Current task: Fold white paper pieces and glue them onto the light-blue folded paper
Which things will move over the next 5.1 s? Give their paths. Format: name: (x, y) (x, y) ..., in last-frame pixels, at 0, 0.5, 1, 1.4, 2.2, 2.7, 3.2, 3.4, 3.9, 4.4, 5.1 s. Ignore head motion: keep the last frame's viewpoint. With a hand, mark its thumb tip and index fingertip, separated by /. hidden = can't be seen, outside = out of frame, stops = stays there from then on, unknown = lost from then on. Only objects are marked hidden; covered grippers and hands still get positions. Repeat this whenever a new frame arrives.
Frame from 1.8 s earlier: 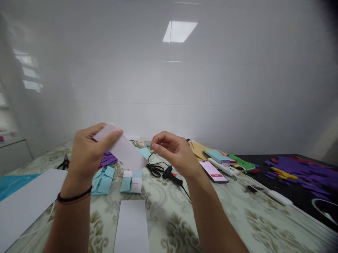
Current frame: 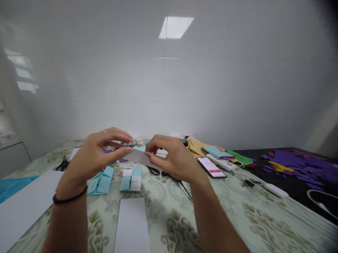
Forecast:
folded white paper: (138, 157) (139, 156) (127, 129) (150, 132) (143, 143) (140, 145) (137, 154) (134, 155) (137, 160) (137, 159) (132, 154)
left hand: (134, 149)/(133, 145) (135, 146)/(134, 152) (109, 123)/(109, 126) (135, 133)/(133, 128) (139, 143)/(142, 132) (144, 147)/(147, 143) unknown
right hand: (150, 154)/(149, 158) (153, 154)/(153, 158) (153, 143)/(151, 137) (157, 133)/(158, 142) (151, 141)/(156, 147) (156, 134)/(153, 135) (150, 141)/(154, 143) (147, 143)/(150, 142) (147, 141)/(150, 143) (146, 140)/(149, 143) (140, 146)/(144, 148)

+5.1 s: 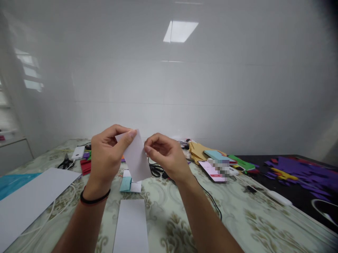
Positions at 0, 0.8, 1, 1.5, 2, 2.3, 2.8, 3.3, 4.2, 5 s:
folded white paper: (135, 155) (133, 151) (122, 147) (110, 142) (136, 141) (138, 143) (129, 141) (120, 135) (141, 151) (143, 159)
left hand: (136, 132)/(136, 137) (135, 131)/(131, 141) (120, 124)/(116, 135) (108, 119)/(102, 131) (146, 138)/(144, 142) (149, 140)/(144, 147) (139, 133)/(134, 141) (125, 126)/(122, 128) (138, 140)/(135, 145) (135, 152)/(135, 154)
right hand: (143, 147)/(147, 149) (143, 150)/(147, 152) (142, 154)/(144, 156) (143, 146)/(144, 148) (147, 142)/(149, 146) (148, 141)/(150, 145) (145, 146)/(150, 148) (148, 140)/(149, 139) (151, 147)/(152, 151) (154, 157)/(154, 160)

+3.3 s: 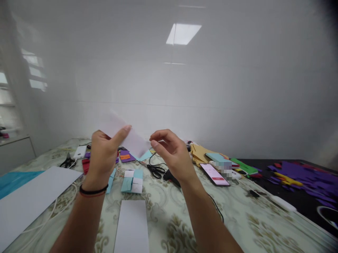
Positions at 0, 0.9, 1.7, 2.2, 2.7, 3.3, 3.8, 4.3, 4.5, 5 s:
folded white paper: (124, 135) (145, 151) (147, 160) (159, 140) (144, 142) (143, 131) (146, 136) (142, 144) (132, 144) (142, 154)
left hand: (130, 126)/(126, 129) (142, 141)/(139, 145) (138, 152)/(139, 155) (134, 154)/(137, 131) (149, 160)/(151, 128) (149, 148)/(143, 119) (145, 142)/(145, 128) (142, 137)/(139, 140) (135, 136)/(132, 138) (142, 144)/(143, 145)
right hand: (152, 141)/(152, 140) (155, 148)/(156, 151) (157, 158)/(157, 161) (167, 138)/(168, 142) (153, 141)/(155, 140) (146, 153)/(149, 141) (154, 143)/(151, 139) (152, 146)/(152, 128) (152, 151)/(148, 126) (146, 164)/(137, 159)

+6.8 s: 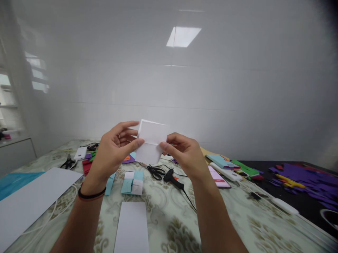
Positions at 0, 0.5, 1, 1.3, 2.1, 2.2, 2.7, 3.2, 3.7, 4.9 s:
folded white paper: (151, 142) (152, 144) (153, 145) (153, 145) (156, 154) (156, 153) (156, 155) (157, 158) (159, 160) (155, 148)
left hand: (144, 140)/(140, 126) (145, 142)/(142, 145) (146, 141)/(136, 129) (147, 141)/(138, 128) (149, 143)/(144, 148) (150, 144)/(144, 150) (149, 145)/(144, 155) (149, 145)/(151, 136) (151, 146)/(155, 139) (150, 149)/(149, 147)
right hand: (158, 143)/(161, 146) (159, 143)/(160, 144) (160, 141)/(160, 142) (163, 139)/(162, 141) (164, 139)/(162, 140) (164, 139)/(163, 141) (164, 140)/(163, 142) (163, 139)/(162, 142) (165, 137)/(164, 142) (162, 140)/(161, 144)

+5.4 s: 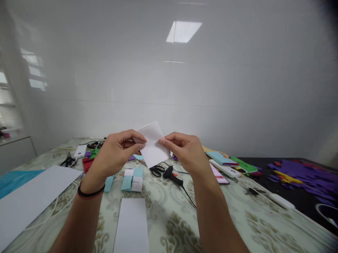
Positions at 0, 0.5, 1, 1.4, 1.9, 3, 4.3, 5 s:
folded white paper: (152, 144) (150, 141) (147, 138) (145, 143) (145, 156) (144, 153) (151, 154) (130, 145)
left hand: (146, 144)/(146, 144) (144, 141)/(143, 140) (142, 139)/(139, 128) (146, 147)/(142, 133) (147, 144)/(145, 147) (143, 143)/(143, 148) (151, 147)/(149, 147) (128, 133)/(123, 139)
right hand: (158, 140)/(158, 145) (156, 141)/(159, 148) (155, 142)/(159, 150) (156, 140)/(157, 146) (153, 145)/(152, 148) (157, 144)/(158, 142) (155, 145)/(157, 148) (163, 143)/(165, 146)

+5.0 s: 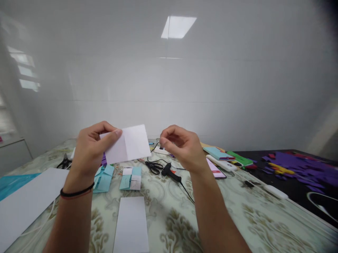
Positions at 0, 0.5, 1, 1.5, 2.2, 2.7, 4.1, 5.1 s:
folded white paper: (126, 144) (141, 147) (149, 154) (138, 148) (137, 147) (134, 144) (154, 132) (148, 127)
left hand: (122, 131)/(118, 138) (140, 144)/(136, 145) (143, 157)/(144, 158) (138, 144)/(136, 148) (142, 143)/(136, 150) (141, 142)/(139, 144) (147, 145)/(146, 143) (145, 144)/(143, 145)
right hand: (159, 140)/(162, 143) (152, 139)/(155, 142) (154, 140)/(156, 144) (150, 144)/(150, 143) (150, 142)/(151, 144) (146, 154)/(147, 155) (145, 149)/(145, 147) (150, 143)/(151, 145)

